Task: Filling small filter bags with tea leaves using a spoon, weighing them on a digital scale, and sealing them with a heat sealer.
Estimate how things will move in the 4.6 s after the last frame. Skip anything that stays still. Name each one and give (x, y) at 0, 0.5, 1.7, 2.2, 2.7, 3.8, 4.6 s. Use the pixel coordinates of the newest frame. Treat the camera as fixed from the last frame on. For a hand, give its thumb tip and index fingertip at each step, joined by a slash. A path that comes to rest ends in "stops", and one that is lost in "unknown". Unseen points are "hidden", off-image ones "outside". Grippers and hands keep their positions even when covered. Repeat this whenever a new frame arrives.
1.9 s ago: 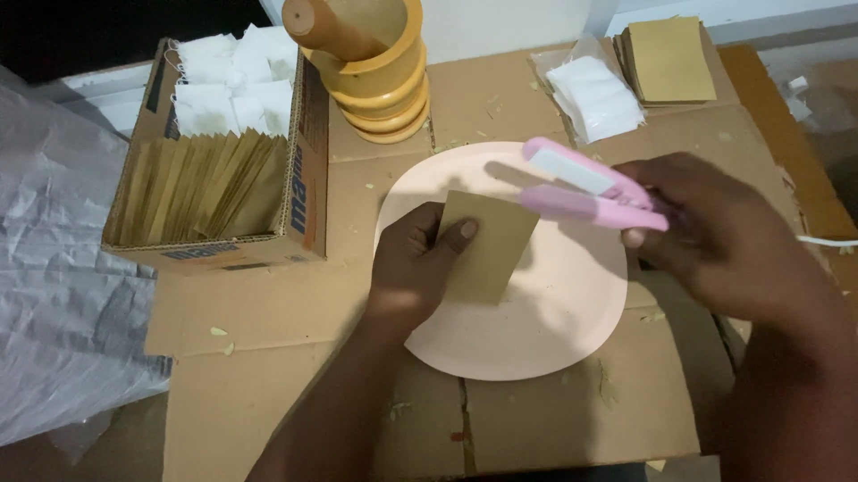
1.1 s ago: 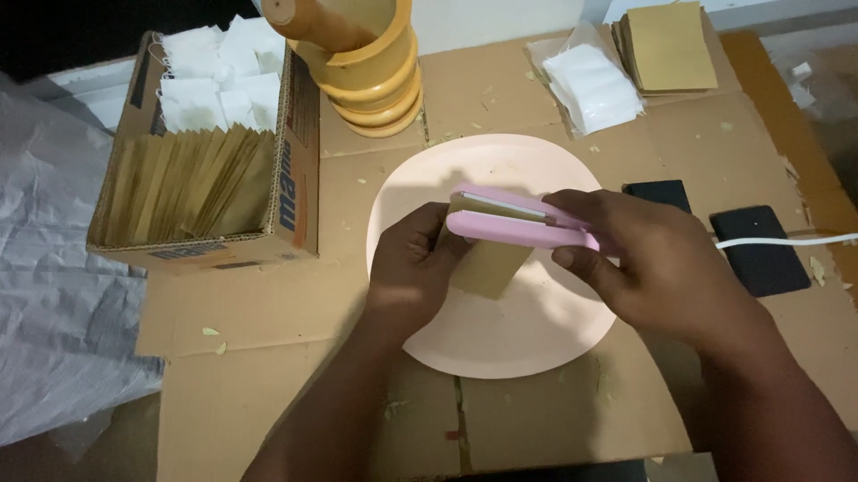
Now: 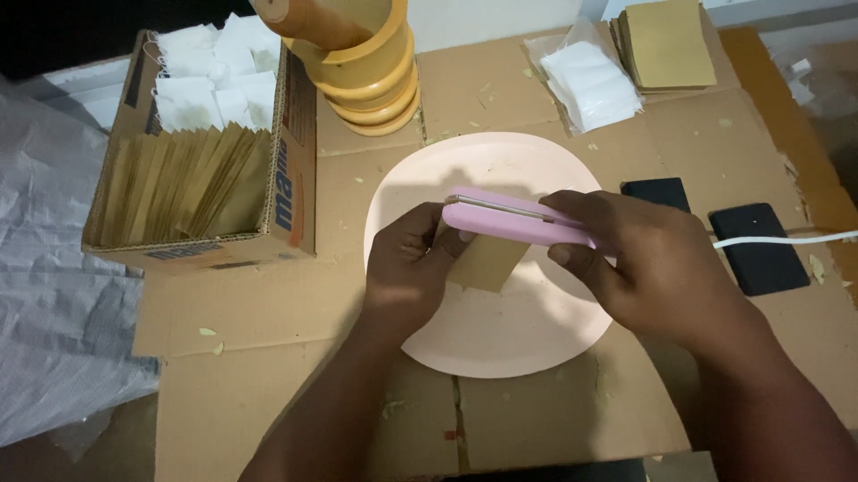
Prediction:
brown paper envelope: (488, 252) (488, 254) (482, 263) (487, 268) stops
left hand: (466, 222)/(476, 220) (470, 225)/(467, 239) (470, 238)/(468, 213) (479, 243)/(481, 224) stops
right hand: (563, 252)/(549, 201) (559, 249)/(551, 205) (558, 257)/(546, 211) (535, 254)/(536, 217) (534, 254)/(538, 221) (536, 252)/(537, 220) (537, 253)/(531, 217)

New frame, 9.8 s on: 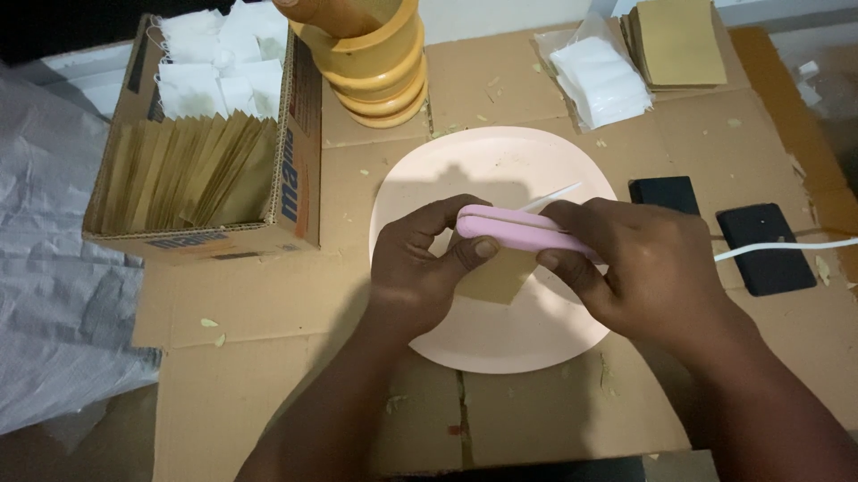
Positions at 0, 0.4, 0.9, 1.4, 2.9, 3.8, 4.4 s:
brown paper envelope: (496, 266) (496, 267) (490, 256) (470, 237) (498, 197) (444, 166) (141, 138)
pink heat sealer: (540, 232) (541, 231) (555, 209) (731, 133) (699, 174) stops
left hand: (494, 240)/(494, 219) (493, 239)/(492, 216) (490, 239)/(469, 173) (448, 199)/(449, 206) (441, 209)/(430, 175) (385, 184)/(374, 161) (83, 181)/(56, 170)
right hand: (549, 251)/(546, 215) (549, 248)/(548, 218) (567, 239)/(570, 175) (721, 153)/(751, 138) (554, 190)/(555, 163) (573, 183)/(589, 123) (571, 179)/(587, 126)

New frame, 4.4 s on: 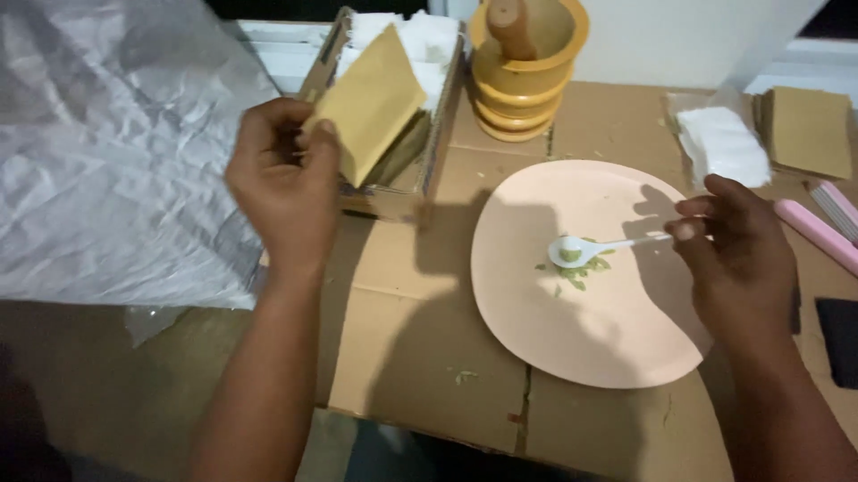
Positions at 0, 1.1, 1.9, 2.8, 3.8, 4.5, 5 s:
brown paper envelope: (367, 106) (393, 119) (406, 112) (414, 134) hidden hidden hidden
left hand: (318, 127)/(310, 114) (348, 142)/(353, 133) (361, 130)/(375, 116) (403, 148)/(413, 101) (404, 142)/(410, 118) (408, 144)/(410, 124) (379, 63)/(382, 42)

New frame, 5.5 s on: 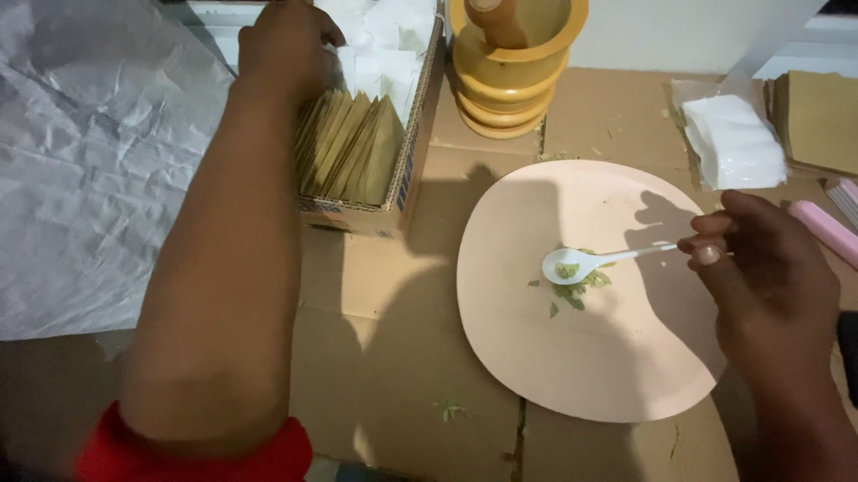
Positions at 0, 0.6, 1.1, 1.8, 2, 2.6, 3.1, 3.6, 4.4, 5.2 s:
white filter bag: hidden (327, 45) (517, 200) (610, 286) (622, 270) (626, 274) (625, 273) (625, 277) (628, 272) (633, 271)
left hand: (324, 60)/(338, 49) outside (520, 193)/(516, 174) (621, 267)/(621, 256) (616, 270)/(623, 231) (613, 270)/(618, 249) (610, 271)/(622, 249) (613, 271)/(626, 251) (611, 265)/(625, 242) (609, 263)/(620, 244)
right hand: (700, 247)/(726, 203) (707, 248)/(731, 208) (689, 262)/(708, 220) (638, 282)/(644, 240) (655, 271)/(666, 233) (647, 273)/(660, 234) stops

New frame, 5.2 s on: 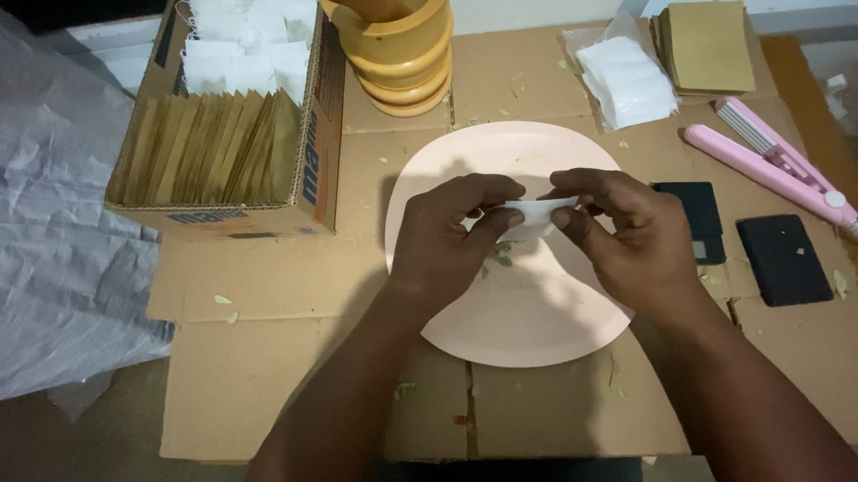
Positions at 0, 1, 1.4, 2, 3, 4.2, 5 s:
white filter bag: (536, 217) (538, 219) (540, 219) (558, 202) (714, 186) (537, 208) (537, 205)
right hand: (555, 215)/(557, 183) (556, 214)/(558, 183) (557, 214)/(556, 189) (585, 192)/(589, 170) (745, 159)/(735, 134) (783, 168)/(763, 153) (712, 266)/(720, 249)

